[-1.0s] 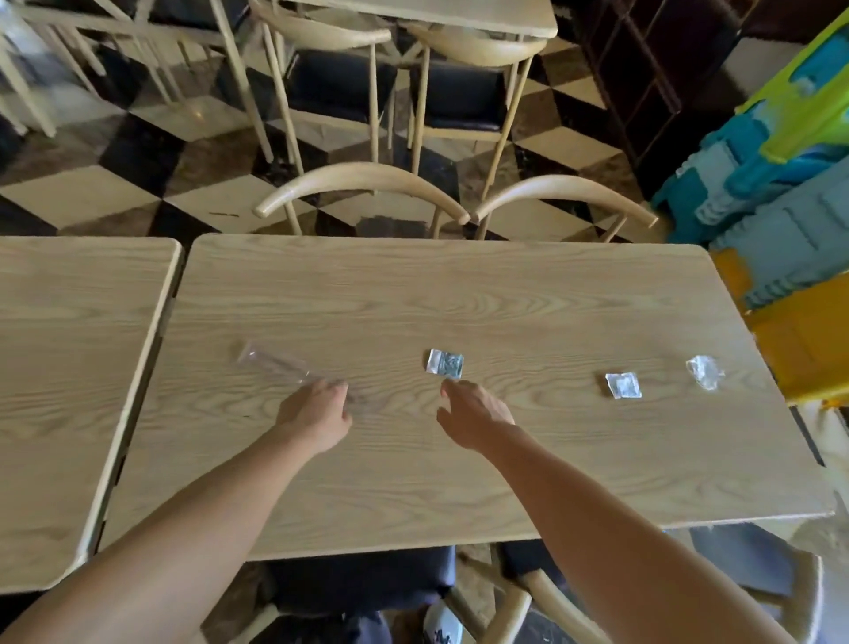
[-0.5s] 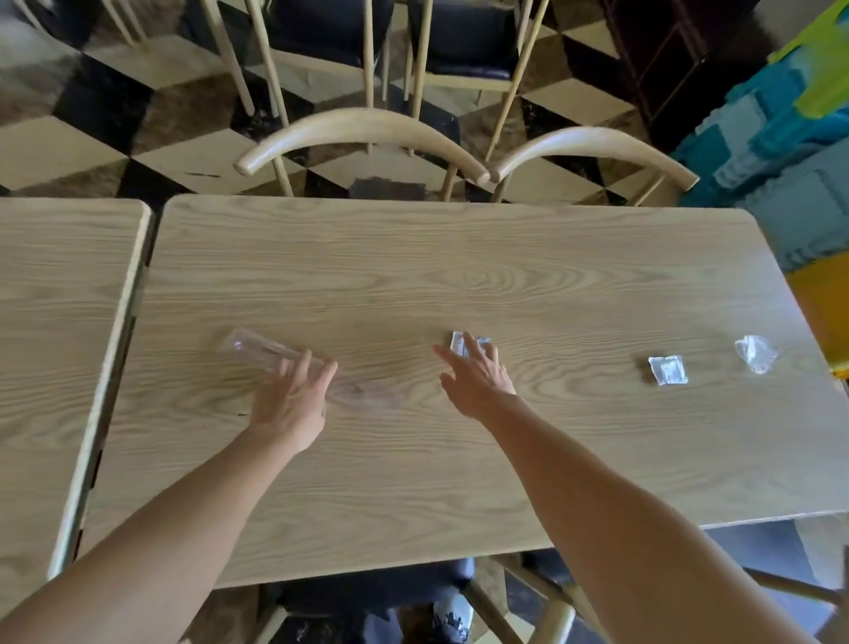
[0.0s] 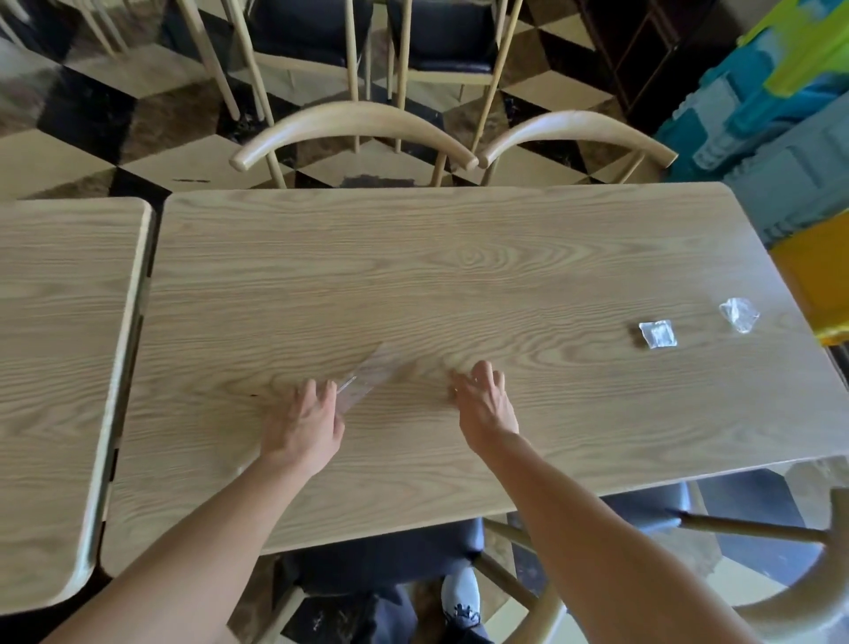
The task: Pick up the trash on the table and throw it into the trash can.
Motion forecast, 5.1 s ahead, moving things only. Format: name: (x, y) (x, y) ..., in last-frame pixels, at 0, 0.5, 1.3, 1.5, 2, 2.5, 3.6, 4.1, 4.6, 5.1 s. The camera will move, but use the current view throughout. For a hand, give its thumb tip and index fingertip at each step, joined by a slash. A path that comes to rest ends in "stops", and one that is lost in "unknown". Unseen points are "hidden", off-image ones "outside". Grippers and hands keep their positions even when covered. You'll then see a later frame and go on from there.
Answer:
long clear plastic wrapper: (325, 405) (378, 451) outside outside outside outside (722, 351) hidden hidden hidden
small silver foil packet: (475, 377) (482, 433) (735, 506) (800, 524) outside hidden (653, 387) (622, 384) stops
left hand: (330, 430)/(321, 411) (377, 470)/(362, 450) outside outside outside outside (721, 365)/(706, 364) (714, 359)/(705, 358) outside outside
right hand: (477, 402)/(453, 379) (507, 446)/(496, 425) outside outside outside outside (755, 359)/(738, 349) (748, 352)/(737, 346) outside outside

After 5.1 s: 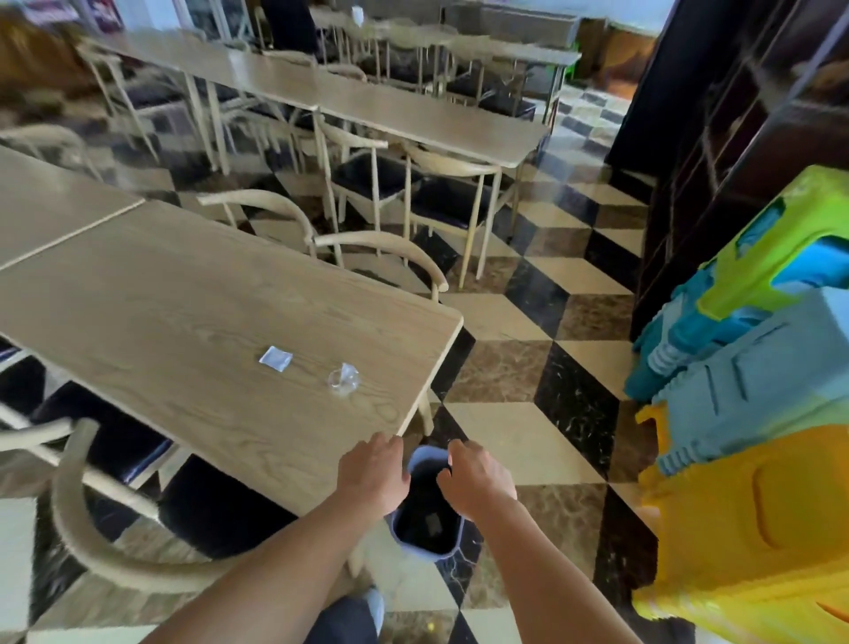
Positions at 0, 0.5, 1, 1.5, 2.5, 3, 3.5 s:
square silver foil packet: (275, 359) (275, 359) (275, 359) (279, 361) (430, 459) (442, 483) (426, 502)
small crumpled clear plastic cup: (344, 380) (344, 380) (344, 380) (338, 383) (463, 438) (469, 476) (447, 496)
left hand: (403, 462)/(395, 449) (305, 398)/(298, 391) (278, 366)/(272, 358) (280, 376)/(281, 360) (424, 463)/(425, 452) (439, 488)/(438, 481) (430, 506)/(422, 496)
right hand: (449, 463)/(451, 454) (367, 407)/(370, 405) (329, 378)/(334, 365) (335, 385)/(336, 377) (464, 450)/(461, 432) (472, 485)/(470, 467) (449, 505)/(445, 485)

